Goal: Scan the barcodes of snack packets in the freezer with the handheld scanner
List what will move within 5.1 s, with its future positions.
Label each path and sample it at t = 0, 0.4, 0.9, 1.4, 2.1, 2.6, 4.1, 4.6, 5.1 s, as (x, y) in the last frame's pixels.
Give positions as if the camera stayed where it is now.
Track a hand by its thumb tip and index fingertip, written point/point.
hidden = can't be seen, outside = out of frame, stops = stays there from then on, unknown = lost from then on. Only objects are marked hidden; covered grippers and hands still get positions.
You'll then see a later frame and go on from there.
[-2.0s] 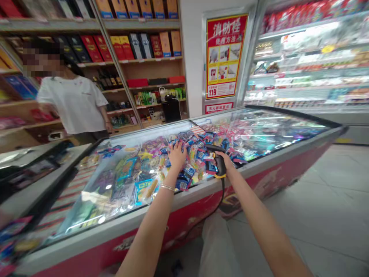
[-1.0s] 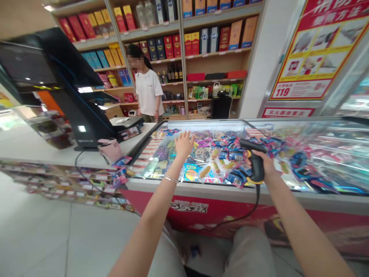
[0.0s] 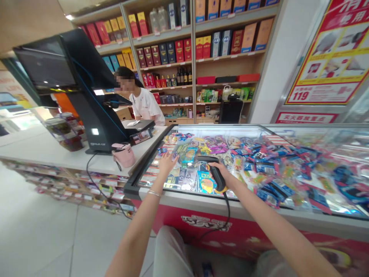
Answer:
black and yellow barcode scanner: (215, 172) (215, 164) (216, 164) (216, 167) (215, 169) (213, 170) hidden (312, 179) (342, 190)
blue and pink snack packet: (171, 155) (181, 148) (179, 150) (181, 149) (186, 152) (185, 152) (185, 149) (240, 148) (250, 156)
left hand: (178, 157)/(174, 154) (187, 149)/(184, 147) (186, 152)/(181, 148) (181, 141)/(183, 144) (188, 148)/(187, 142) (187, 147)/(187, 145) (187, 146)/(185, 145) (253, 151)/(237, 138) (264, 161)/(260, 151)
right hand: (209, 163)/(211, 166) (209, 157)/(212, 157) (210, 157)/(210, 156) (209, 159)/(207, 154) (208, 161)/(205, 161) (207, 161)/(205, 166) unknown

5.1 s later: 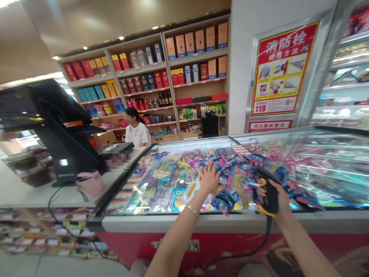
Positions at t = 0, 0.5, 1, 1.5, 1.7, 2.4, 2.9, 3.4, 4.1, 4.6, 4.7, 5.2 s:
black and yellow barcode scanner: (269, 190) (254, 184) (186, 182) (181, 187) (181, 186) (179, 187) (180, 186) (180, 187) (242, 175) (261, 186) (260, 185) (252, 181)
clear packet with yellow snack: hidden hidden (163, 170) (160, 170) (158, 169) (160, 169) (160, 169) (161, 169) (198, 162) (206, 168) (207, 167) hidden
left hand: (220, 172)/(218, 163) (206, 167)/(205, 157) (164, 174)/(167, 171) (163, 171)/(163, 167) (159, 166)/(161, 164) (163, 167)/(163, 164) (163, 167)/(163, 164) (163, 168)/(163, 164) (200, 167)/(197, 156) (212, 173)/(213, 164) (212, 173)/(214, 165) (201, 165)/(203, 160)
right hand: (267, 181)/(263, 183) (249, 175)/(246, 179) (181, 174)/(181, 178) (174, 179)/(176, 179) (174, 179)/(176, 178) (171, 181)/(173, 176) (172, 181)/(174, 175) (171, 181)/(174, 175) (237, 166)/(235, 172) (257, 175)/(254, 180) (255, 176)/(254, 180) (242, 171)/(244, 175)

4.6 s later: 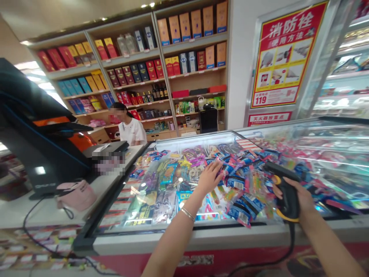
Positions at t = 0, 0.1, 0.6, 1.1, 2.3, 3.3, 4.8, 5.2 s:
black and yellow barcode scanner: (288, 190) (286, 190) (278, 186) (193, 182) (191, 186) (193, 184) (258, 176) (280, 185)
clear packet with yellow snack: hidden hidden hidden (168, 162) (162, 171) (170, 174) (203, 173) (214, 165)
left hand: (224, 175)/(224, 164) (224, 175)/(225, 164) (210, 166)/(210, 159) (169, 164)/(172, 158) (165, 169)/(166, 169) (171, 176)/(171, 176) (202, 170)/(194, 162) (218, 169)/(216, 161)
right hand: (281, 177)/(278, 182) (279, 178)/(276, 183) (265, 173)/(265, 178) (186, 174)/(189, 170) (184, 178)/(187, 175) (187, 174)/(186, 180) (252, 164)/(248, 169) (273, 174)/(270, 178)

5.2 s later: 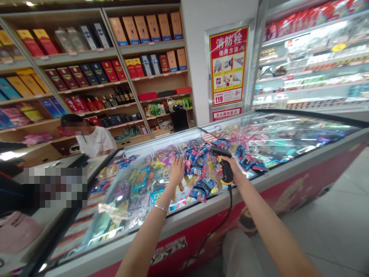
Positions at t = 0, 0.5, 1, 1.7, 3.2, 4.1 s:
black and yellow barcode scanner: (225, 164) (224, 163) (181, 166) (146, 196) (143, 191) (143, 189)
blue and pink snack packet: hidden hidden (112, 170) (105, 183) (129, 175) (131, 178)
left hand: (184, 163)/(183, 157) (185, 161)/(184, 154) (114, 175)/(115, 169) (112, 184)/(100, 184) (133, 177)/(132, 172) (135, 179)/(134, 170)
right hand: (220, 157)/(219, 161) (218, 156)/(218, 160) (173, 159)/(175, 161) (136, 189)/(141, 187) (137, 187)/(140, 174) (138, 184)/(141, 172)

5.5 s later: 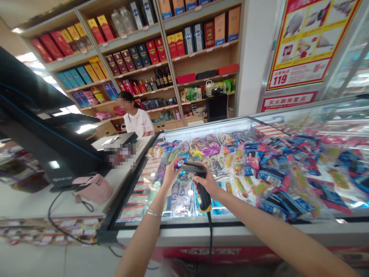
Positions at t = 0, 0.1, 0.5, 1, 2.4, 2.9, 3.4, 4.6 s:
black and yellow barcode scanner: (199, 183) (200, 184) (205, 175) (326, 167) (195, 181) (194, 186) stops
blue and pink snack packet: (179, 164) (180, 163) (174, 157) (239, 142) hidden hidden hidden hidden
bunch of blue and clear snack packets: (162, 148) (162, 148) (162, 148) (162, 148) (162, 148) (163, 151) (163, 153) (150, 177)
left hand: (181, 168)/(183, 159) (180, 168)/(183, 159) (173, 161)/(177, 155) (237, 149)/(242, 137) (160, 164)/(156, 155) unknown
right hand: (192, 178)/(196, 163) (192, 178)/(195, 164) (200, 166)/(201, 155) (319, 155)/(307, 156) (189, 173)/(190, 173) (184, 177)/(187, 178) (185, 177)/(187, 179) (187, 178)/(189, 178)

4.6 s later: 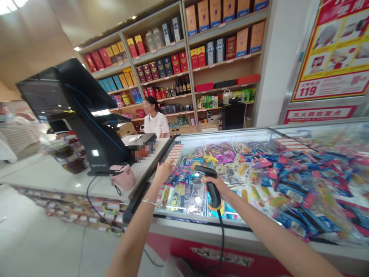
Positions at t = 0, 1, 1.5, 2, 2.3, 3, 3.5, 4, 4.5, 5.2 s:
black and yellow barcode scanner: (212, 185) (234, 183) stops
clear packet with yellow snack: hidden (202, 162) (206, 166) stops
left hand: (173, 165)/(174, 161) (204, 164)/(200, 155) (208, 171)/(206, 160) (211, 171)/(209, 162) (209, 169)/(207, 161) (209, 168)/(208, 160) (208, 167)/(206, 159) (207, 167)/(206, 159) (208, 168)/(206, 160) (213, 169)/(210, 162)
right hand: (205, 178)/(206, 178) (226, 175)/(226, 174) (230, 174)/(229, 176) stops

